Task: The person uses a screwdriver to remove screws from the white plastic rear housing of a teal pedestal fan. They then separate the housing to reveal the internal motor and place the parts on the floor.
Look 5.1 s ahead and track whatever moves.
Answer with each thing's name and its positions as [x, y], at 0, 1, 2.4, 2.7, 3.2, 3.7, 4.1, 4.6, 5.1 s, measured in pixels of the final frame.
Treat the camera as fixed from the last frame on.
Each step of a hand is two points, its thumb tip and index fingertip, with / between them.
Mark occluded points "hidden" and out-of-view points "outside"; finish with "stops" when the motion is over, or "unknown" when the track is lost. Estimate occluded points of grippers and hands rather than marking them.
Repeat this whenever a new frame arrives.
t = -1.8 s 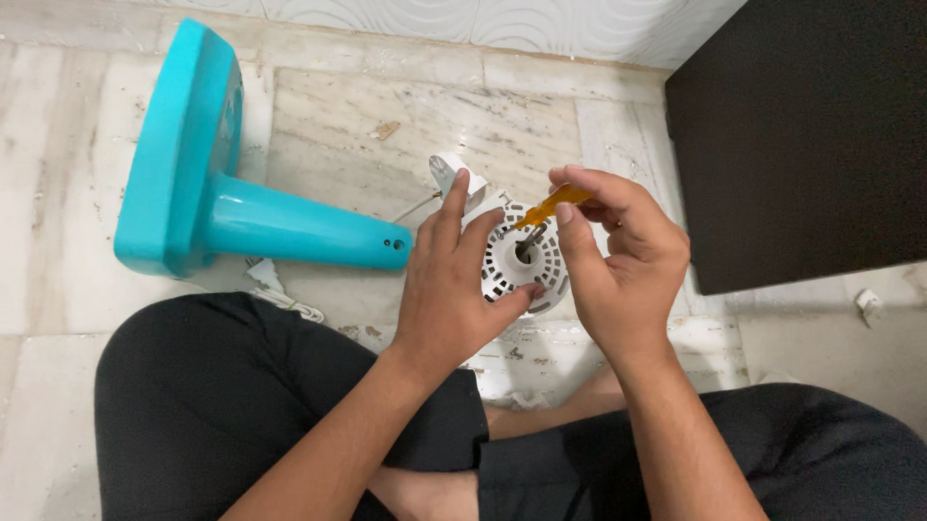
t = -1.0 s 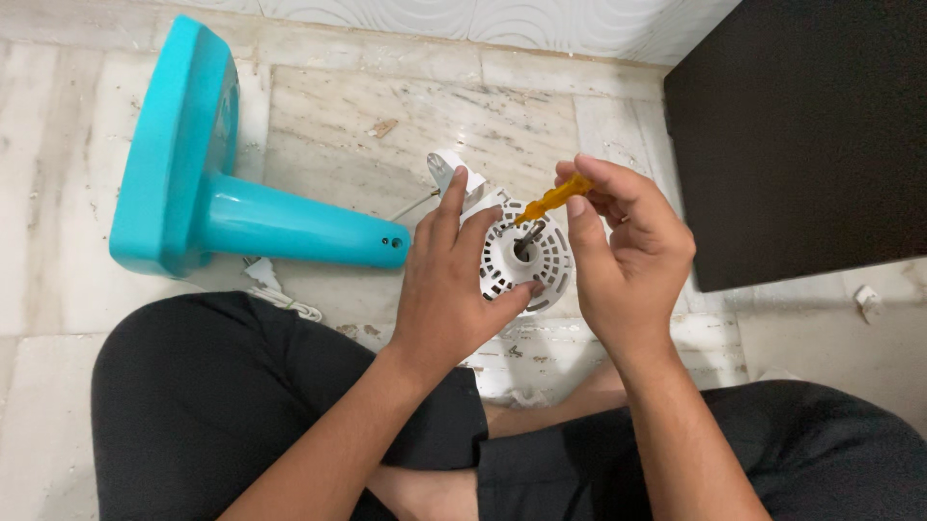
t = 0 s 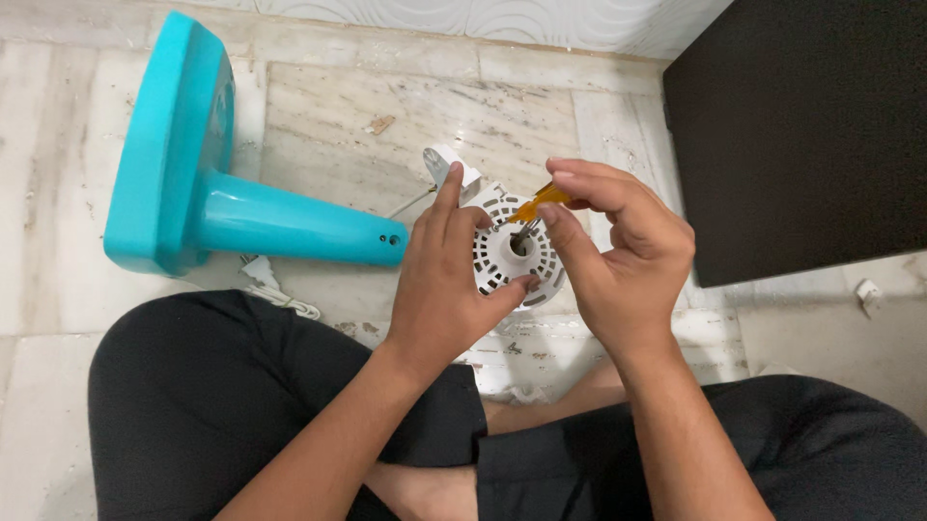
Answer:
yellow-handled screwdriver: [536, 205] [561, 195] [577, 210] [576, 210] [567, 212] stops
right hand: [546, 207]/[555, 179] [606, 178]/[620, 156] [625, 198]/[641, 173] [626, 200]/[639, 168] [613, 204]/[624, 174] [610, 207]/[620, 184] [609, 207]/[620, 184] [605, 202]/[620, 186] [606, 200]/[618, 186]

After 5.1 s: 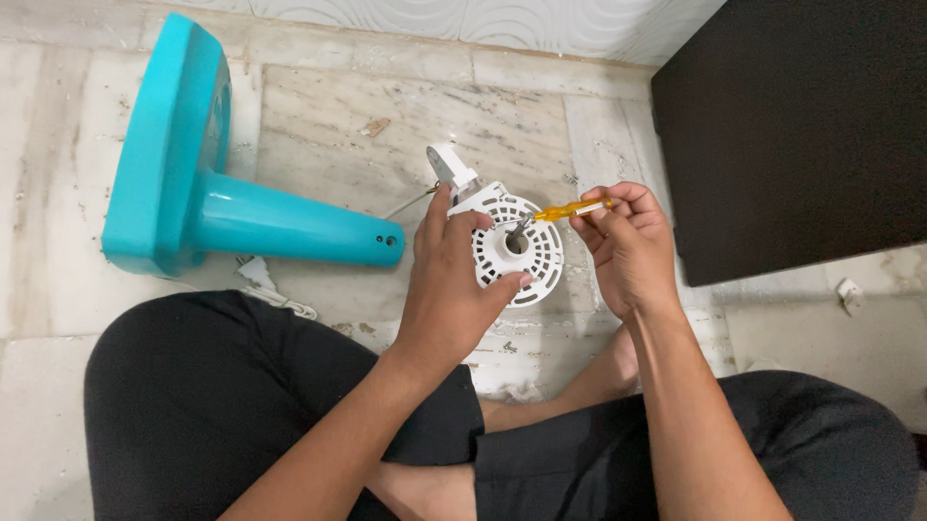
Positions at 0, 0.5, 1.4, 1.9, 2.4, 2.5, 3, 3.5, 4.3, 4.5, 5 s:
right hand: [598, 206]/[610, 193] [597, 202]/[602, 191] [606, 208]/[605, 190] [586, 202]/[581, 203] [568, 212]/[566, 212] [573, 209]/[571, 212] [578, 215]/[576, 221] [577, 214]/[576, 220] [597, 211]/[592, 215] [580, 213]/[579, 217] [580, 215]/[579, 221]

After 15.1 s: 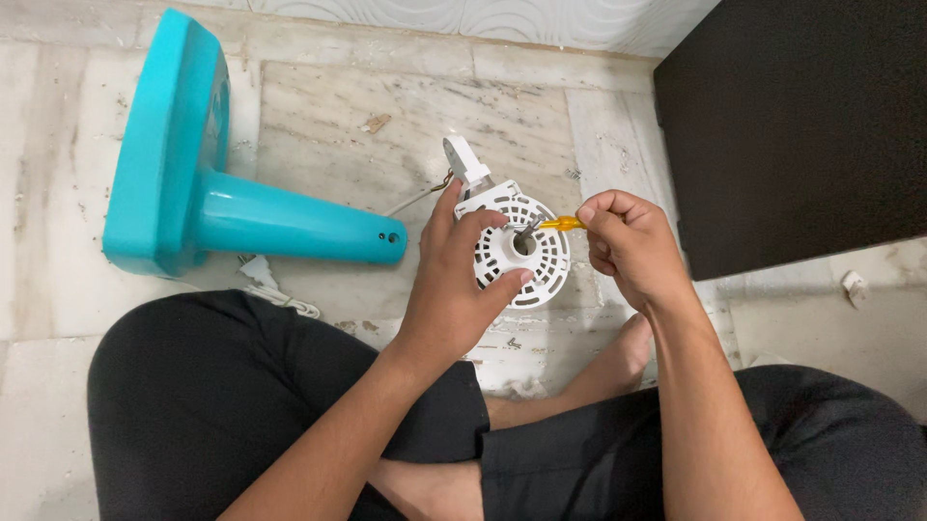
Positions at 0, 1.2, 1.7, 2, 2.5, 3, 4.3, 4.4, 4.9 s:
yellow-handled screwdriver: [566, 223] [577, 183] [560, 187] [562, 186] [562, 184] [561, 184] [600, 257] [588, 269] [563, 299]
left hand: [527, 276]/[501, 221] [499, 248]/[509, 225] [497, 227]/[503, 215] [503, 219]/[502, 202] [504, 213]/[490, 205] [505, 210]/[490, 200] [531, 365]/[521, 361] [519, 362]/[513, 359] [498, 345]/[504, 341]
right hand: [583, 210]/[583, 220] [585, 197]/[581, 184] [576, 197]/[565, 189] [577, 196]/[566, 188] [578, 192]/[566, 185] [577, 190]/[563, 184] [605, 256]/[605, 256] [589, 269]/[585, 272] [568, 294]/[564, 296]

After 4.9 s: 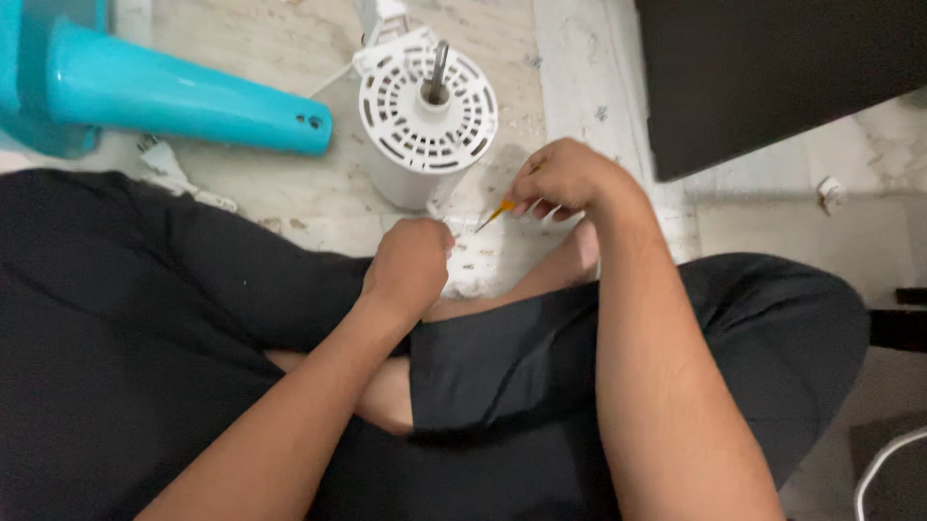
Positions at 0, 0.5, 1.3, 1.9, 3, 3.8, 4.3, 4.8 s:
yellow-handled screwdriver: [511, 201] [508, 206] [506, 189] [510, 190] [590, 70] [469, 105] [465, 117] [450, 117]
white fan motor housing: [426, 119] [426, 119] [426, 119] [426, 119] [431, 143] [437, 129] [445, 142] [449, 143]
left hand: [440, 251]/[447, 247] [446, 262]/[453, 254] [462, 266]/[468, 268] [440, 276]/[447, 275] [430, 173]/[366, 51] [416, 145]/[367, 94] [410, 146]/[385, 112] [413, 147]/[391, 117]
right hand: [516, 195]/[513, 199] [519, 199]/[515, 201] [512, 189]/[512, 188] [519, 184]/[516, 190] [595, 57]/[591, 53] [466, 113]/[486, 99] [464, 102]/[481, 98] [438, 108]/[464, 103]

